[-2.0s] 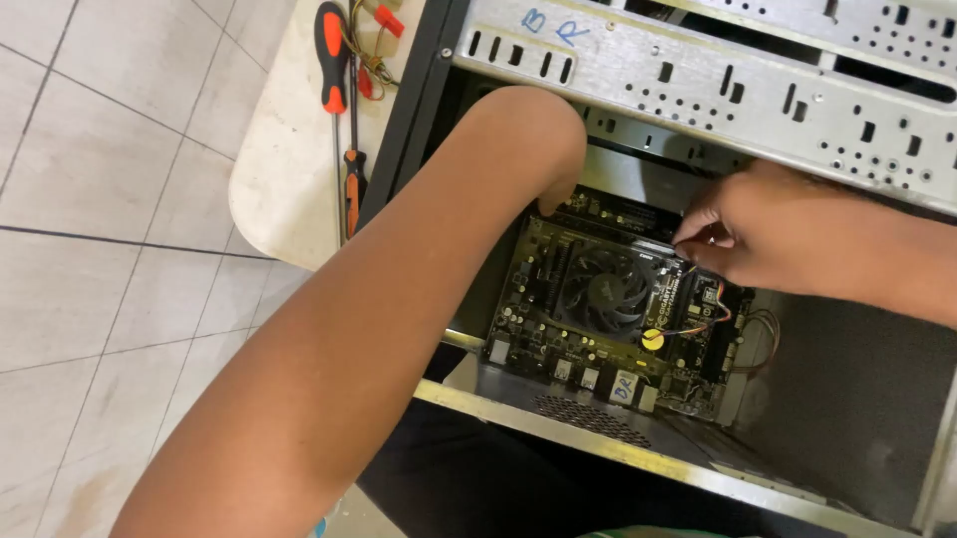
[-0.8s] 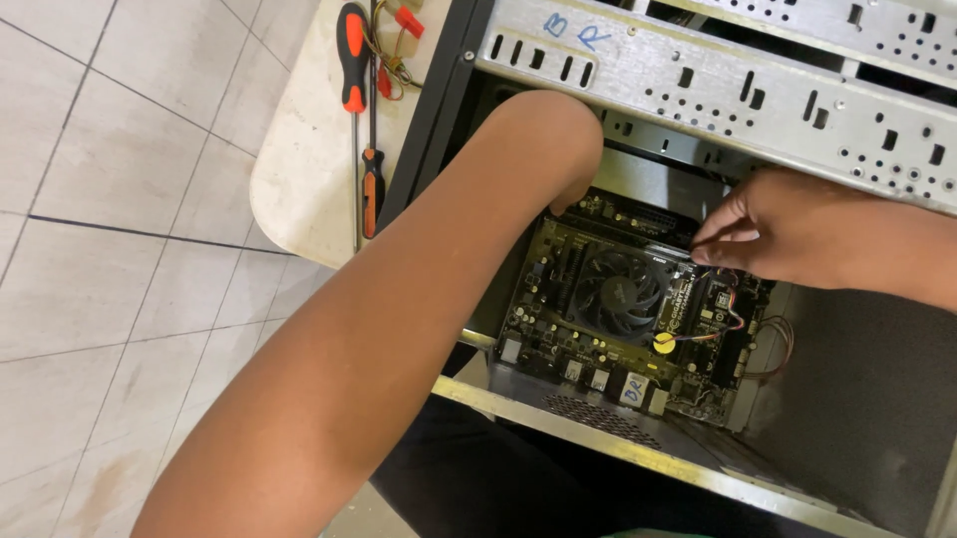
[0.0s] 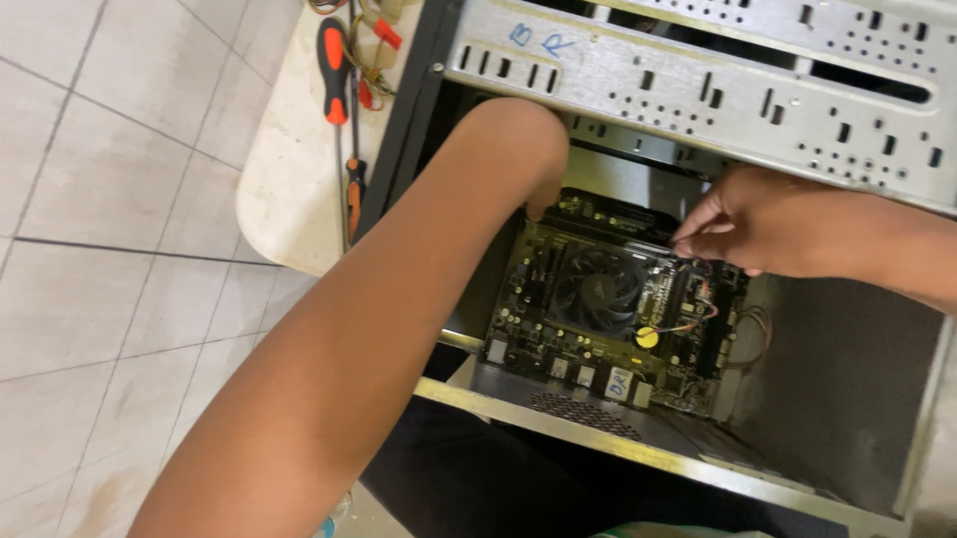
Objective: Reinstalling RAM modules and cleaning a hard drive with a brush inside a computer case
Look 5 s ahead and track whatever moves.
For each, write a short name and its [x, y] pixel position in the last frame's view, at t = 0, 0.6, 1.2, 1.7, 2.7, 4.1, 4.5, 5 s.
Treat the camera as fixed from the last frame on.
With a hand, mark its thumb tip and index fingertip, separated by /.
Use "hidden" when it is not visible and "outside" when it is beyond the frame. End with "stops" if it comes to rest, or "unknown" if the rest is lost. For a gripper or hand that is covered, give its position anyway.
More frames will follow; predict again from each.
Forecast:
left hand: [534, 217]/[526, 182] [532, 223]/[536, 165] [532, 218]/[536, 164] [536, 221]/[539, 158] [536, 233]/[537, 180] [530, 199]/[559, 162] [539, 196]/[564, 155] [545, 197]/[538, 183]

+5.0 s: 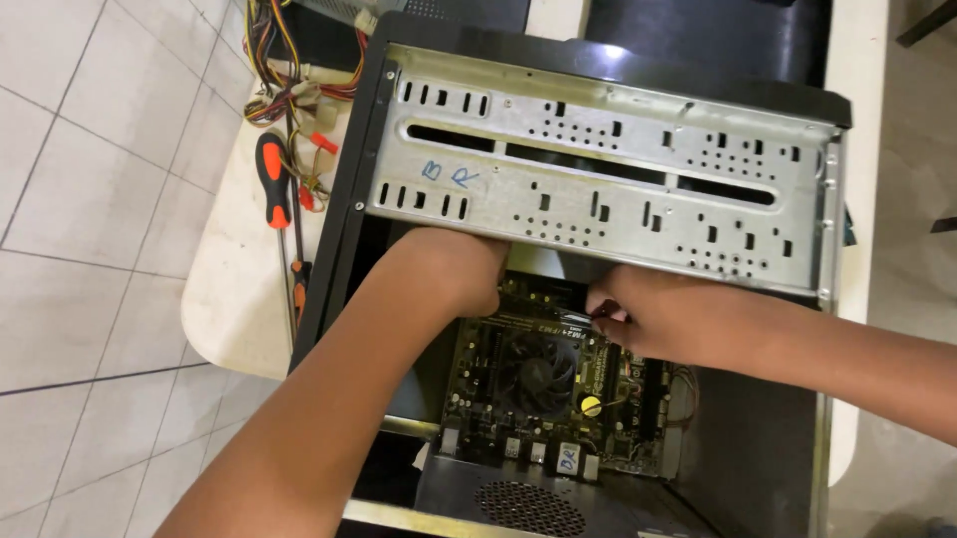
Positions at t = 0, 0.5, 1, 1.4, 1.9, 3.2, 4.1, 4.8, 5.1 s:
black RAM module: [541, 311] [542, 314] [545, 300] [547, 302] [557, 300] [554, 303] [559, 315] [533, 301] [539, 295]
left hand: [481, 296]/[476, 279] [465, 296]/[484, 280] [470, 291]/[491, 265] [478, 279]/[496, 256] [485, 287]/[500, 266] [485, 308]/[514, 270] [532, 348]/[548, 315] [454, 302]/[490, 269] [465, 301]/[496, 275]
right hand: [602, 342]/[593, 326] [606, 323]/[590, 326] [601, 305]/[601, 311] [607, 293]/[613, 302] [622, 268]/[601, 215] [591, 301]/[578, 306] [587, 336]/[580, 312] [588, 327]/[600, 337] [590, 325]/[596, 333]

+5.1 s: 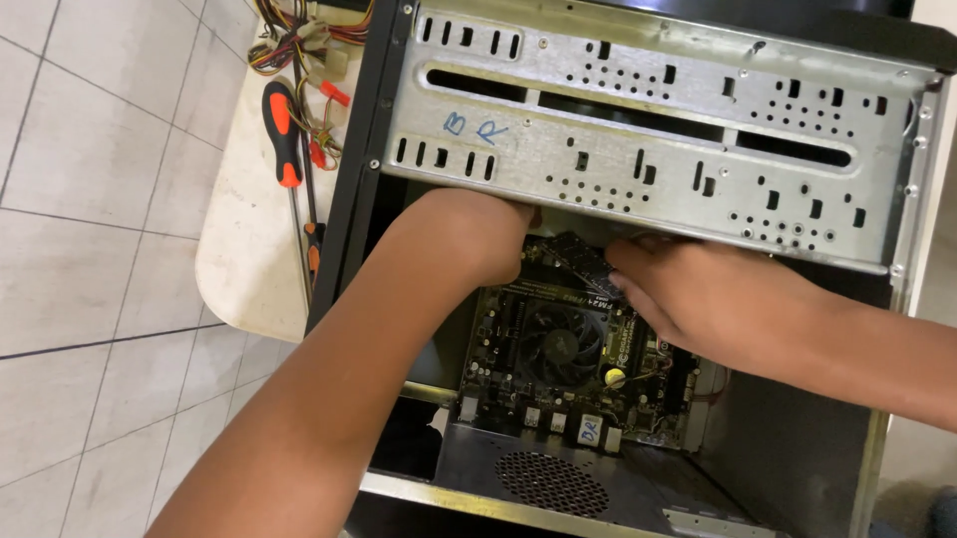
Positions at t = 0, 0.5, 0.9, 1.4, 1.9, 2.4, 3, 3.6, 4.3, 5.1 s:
black RAM module: [571, 257] [560, 270] [565, 272] [561, 273] [559, 273] [563, 272] [566, 277] [567, 274] [596, 262] [594, 264]
left hand: [491, 262]/[524, 235] [499, 262]/[525, 237] [504, 263]/[521, 243] [496, 265]/[508, 249] [487, 268]/[521, 224] [477, 272]/[506, 242] [473, 254]/[497, 229] [496, 267]/[520, 237] [512, 253]/[500, 276] [511, 255]/[500, 275]
right hand: [626, 291]/[632, 299] [625, 297]/[608, 292] [618, 287]/[623, 295] [614, 291]/[610, 288] [631, 303]/[655, 328] [629, 294]/[660, 323] [639, 299]/[670, 330] [629, 296]/[645, 304] [673, 285]/[675, 295] [662, 274]/[667, 284]

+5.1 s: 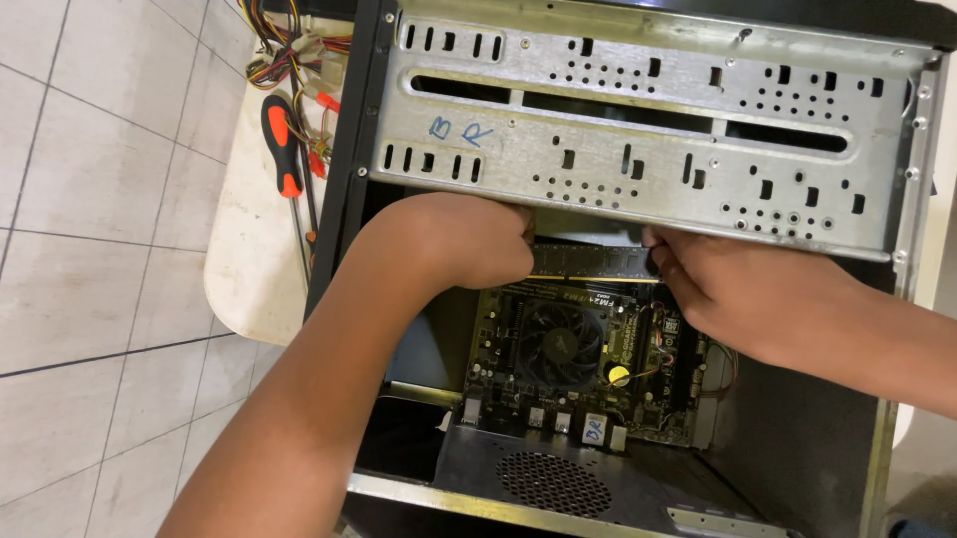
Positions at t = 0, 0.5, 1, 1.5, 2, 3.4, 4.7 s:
black RAM module: [591, 262] [581, 274] [572, 276] stops
left hand: [505, 255]/[497, 276] [505, 259]/[523, 235] [495, 264]/[522, 227] [504, 260]/[537, 211] [512, 261]/[542, 208] [491, 258]/[522, 199] [489, 265]/[505, 223]
right hand: [661, 269]/[667, 279] [654, 288]/[649, 284] [642, 282]/[650, 291] [680, 290]/[682, 318] [638, 319]/[666, 330] [657, 287]/[637, 293] [643, 291]/[635, 294]

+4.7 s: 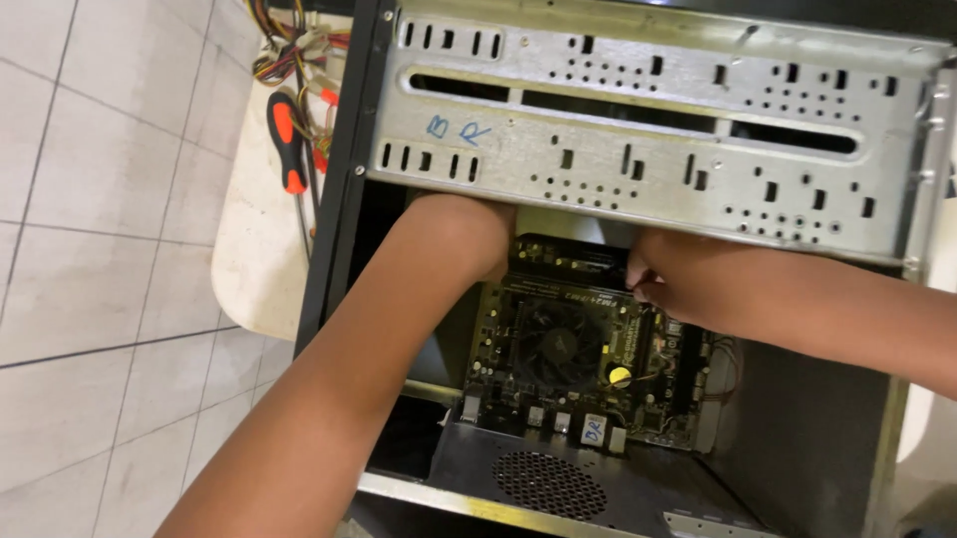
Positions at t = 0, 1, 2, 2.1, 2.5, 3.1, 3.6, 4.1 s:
left hand: [487, 265]/[504, 223] [478, 262]/[500, 216] [476, 279]/[471, 241] [476, 277]/[470, 243] [477, 277]/[469, 237] [482, 276]/[467, 244] [510, 274]/[501, 234] [496, 260]/[502, 233]
right hand: [641, 294]/[634, 297] [695, 282]/[667, 289] [681, 284]/[675, 293] [679, 286]/[676, 299] [678, 278]/[675, 288] [686, 305]/[683, 309] [900, 343]/[894, 331] [836, 351]/[851, 323]

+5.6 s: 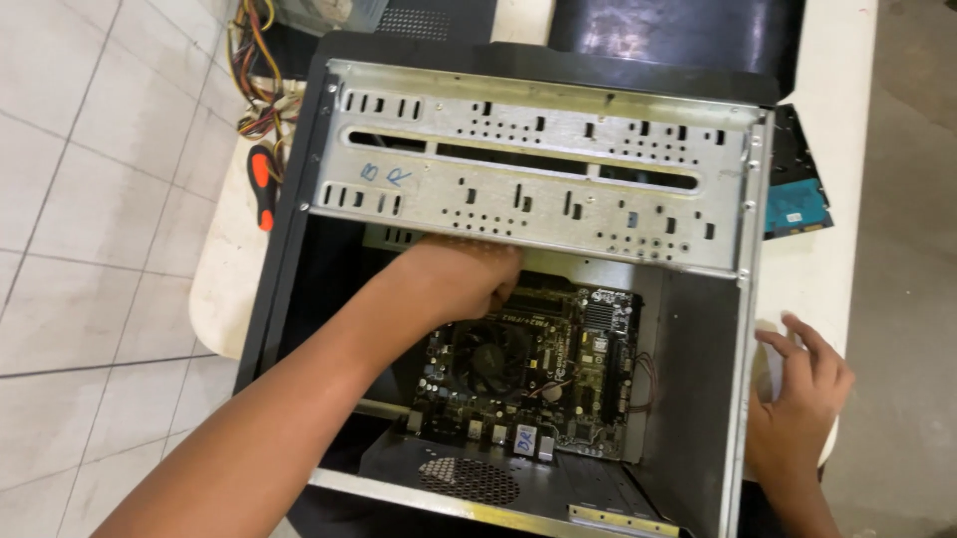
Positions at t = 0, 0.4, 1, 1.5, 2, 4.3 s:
black hard drive with teal circuit board: [794, 176] [794, 176] [794, 176] [838, 212] outside [355, 27]
paintbrush with blue and yellow handle: hidden [735, 358] [735, 358] [735, 358] [735, 358] outside
left hand: [478, 295]/[489, 297] [477, 319]/[503, 296] [497, 309]/[498, 278] [502, 326]/[496, 302] outside outside
right hand: [735, 364]/[759, 336] [738, 360]/[758, 335] [736, 218]/[839, 148] [765, 238]/[886, 165] unknown

